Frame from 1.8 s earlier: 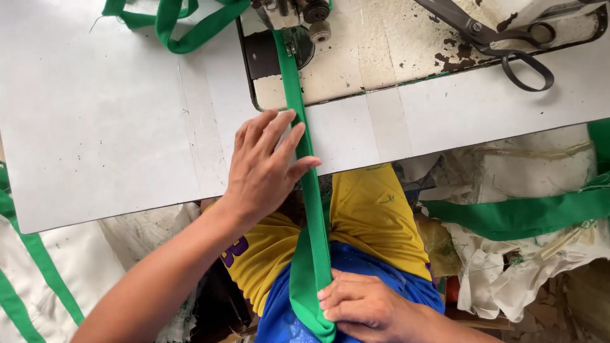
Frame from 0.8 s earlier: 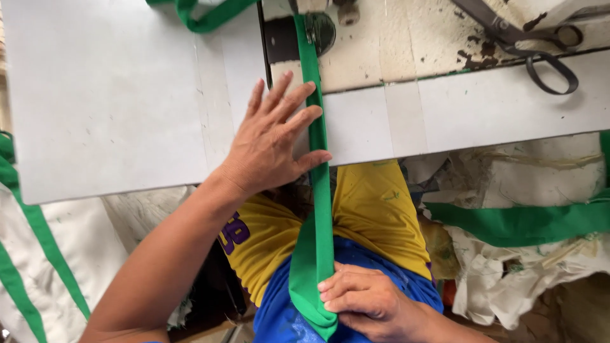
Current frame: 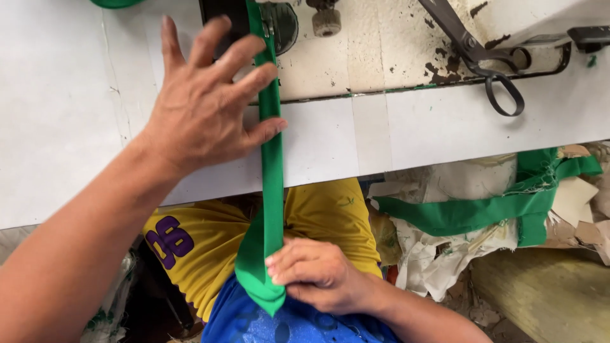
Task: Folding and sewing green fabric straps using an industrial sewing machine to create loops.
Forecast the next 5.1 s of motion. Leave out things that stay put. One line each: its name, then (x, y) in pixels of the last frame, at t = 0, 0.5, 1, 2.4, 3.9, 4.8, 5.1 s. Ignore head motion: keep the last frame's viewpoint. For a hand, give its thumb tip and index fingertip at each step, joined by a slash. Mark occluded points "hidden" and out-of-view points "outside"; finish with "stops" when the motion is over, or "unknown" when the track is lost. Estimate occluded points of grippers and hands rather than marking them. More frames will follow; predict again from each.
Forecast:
green fabric strap: (273, 176) (278, 192) (275, 181) (276, 160) (274, 122) (266, 100) (272, 110)
left hand: (283, 130)/(272, 69) (284, 158)/(274, 121) (282, 167)/(277, 135) (283, 172)/(266, 127) (277, 131)/(266, 109) (263, 83)/(253, 64) (256, 43)/(245, 16)
right hand: (278, 288)/(274, 284) (291, 307)/(277, 296) (293, 297)/(278, 284) (294, 245)/(283, 235) (284, 158)/(280, 155) (271, 95)/(265, 94) (284, 78)/(268, 57)

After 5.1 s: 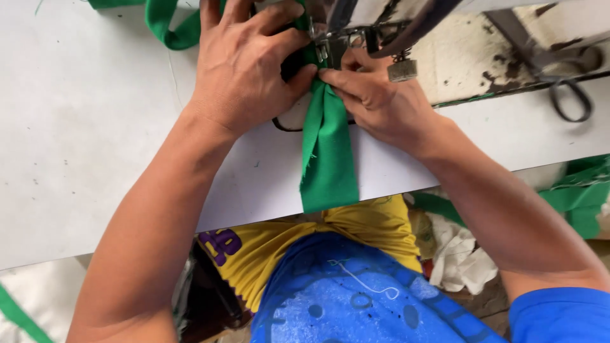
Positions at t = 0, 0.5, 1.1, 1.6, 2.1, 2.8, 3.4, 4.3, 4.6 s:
green fabric strap: (326, 129) (343, 129) (352, 165) (334, 223) (328, 191) (343, 231) (345, 245) (341, 265) (340, 263)
left hand: (312, 66)/(302, 41) (322, 57)/outside (264, 95)/(267, 92) (343, 272)/(345, 262) (352, 254)/(351, 233) (346, 310)/(344, 300) (350, 329)/(333, 331) outside outside
right hand: (336, 96)/(320, 75) (397, 178)/(393, 171) (338, 249)/(329, 223) (336, 285)/(329, 258) (355, 241)/(354, 238) (359, 293)/(372, 294) (367, 315)/(372, 318) outside/(360, 337) outside/(358, 335)

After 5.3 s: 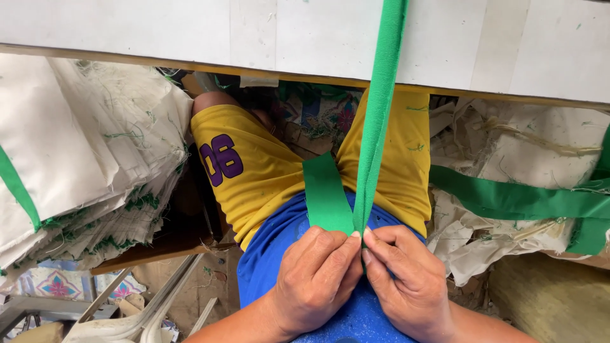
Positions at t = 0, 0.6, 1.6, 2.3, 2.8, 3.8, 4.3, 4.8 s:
green fabric strap: (372, 148) (357, 141) (378, 149) (385, 144) (385, 135) (379, 114) (373, 116) (389, 111)
left hand: (361, 249)/(358, 237) (342, 254)/(339, 239) (385, 112)/(361, 112) (404, 106)/(375, 116) (381, 123)/(366, 116) (387, 159)/(380, 154) (378, 173)/(371, 152) outside/(402, 4)
right hand: (369, 253)/(364, 231) (369, 240)/(364, 219) (374, 224)/(368, 216) (378, 212)/(373, 213) (391, 225)/(386, 225) (384, 236)/(371, 222) (373, 228)/(362, 222) (374, 231)/(369, 224)

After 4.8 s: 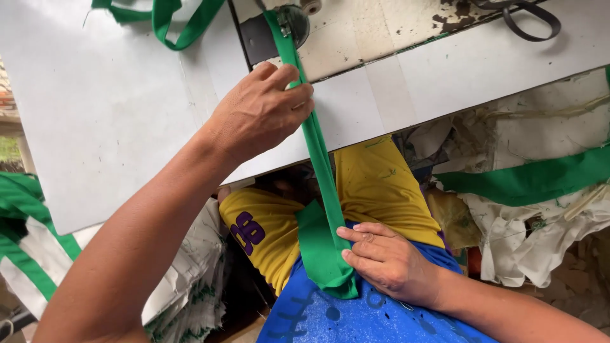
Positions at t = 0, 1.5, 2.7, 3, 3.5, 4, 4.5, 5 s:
green fabric strap: (322, 171) (320, 164) (305, 138) (313, 142) (306, 120) (298, 105) (297, 94) (291, 102)
left hand: (299, 98)/(301, 103) (312, 114)/(299, 83) (295, 77)/(291, 53) (316, 127)/(304, 104) (316, 121)/(302, 101) (300, 75)/(288, 44) (300, 95)/(287, 89) (286, 60)/(269, 44)
right hand: (351, 262)/(345, 258) (350, 261)/(347, 259) (325, 194)/(315, 189) (330, 196)/(323, 188) (325, 176)/(319, 171) (302, 116)/(300, 119) (309, 114)/(305, 114) (288, 66)/(287, 65)

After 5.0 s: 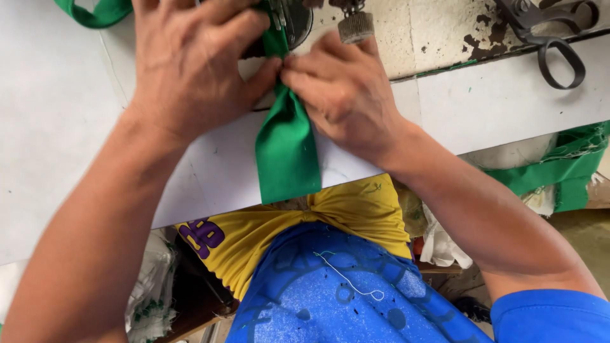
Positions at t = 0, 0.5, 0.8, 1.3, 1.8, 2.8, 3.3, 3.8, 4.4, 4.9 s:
green fabric strap: (286, 124) (289, 143) (290, 152) (311, 202) (321, 211) (315, 230) (314, 228) (308, 209) (312, 213) (325, 242)
right hand: (287, 76)/(286, 74) (309, 220)/(317, 190) (280, 249)/(277, 223) (332, 274)/(332, 267) (352, 275)/(338, 265) (340, 313)/(346, 312) (340, 320)/(336, 312) (348, 316)/(321, 303) (333, 317)/(325, 309) (336, 287)/(330, 292)

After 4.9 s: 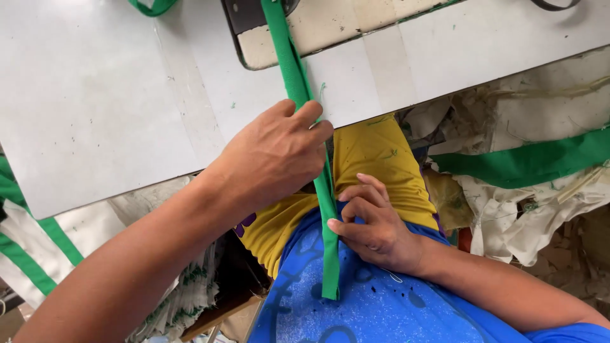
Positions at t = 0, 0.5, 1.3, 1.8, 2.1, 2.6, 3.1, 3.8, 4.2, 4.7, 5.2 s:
green fabric strap: (321, 176) (324, 172) (325, 177) (326, 175) (326, 178) (300, 108) (313, 150) (313, 149) (312, 149) (310, 151) (305, 146)
left hand: (311, 141)/(295, 162) (319, 142)/(310, 149) (323, 146)/(306, 154) (314, 142)/(302, 159) (312, 142)/(305, 164) (323, 147)/(319, 165) (294, 65)/(275, 79) (288, 56)/(276, 69) (274, 50)/(268, 61) (270, 55)/(272, 68) (271, 41)/(268, 27)
right hand: (338, 226)/(329, 226) (345, 225)/(334, 225) (348, 224)/(338, 223) (348, 227)/(342, 224) (346, 231)/(337, 221) (340, 228)/(333, 226) (336, 229)/(326, 224) (339, 235)/(325, 230) (334, 233)/(325, 227) (335, 233)/(326, 230) (329, 228)/(321, 225)

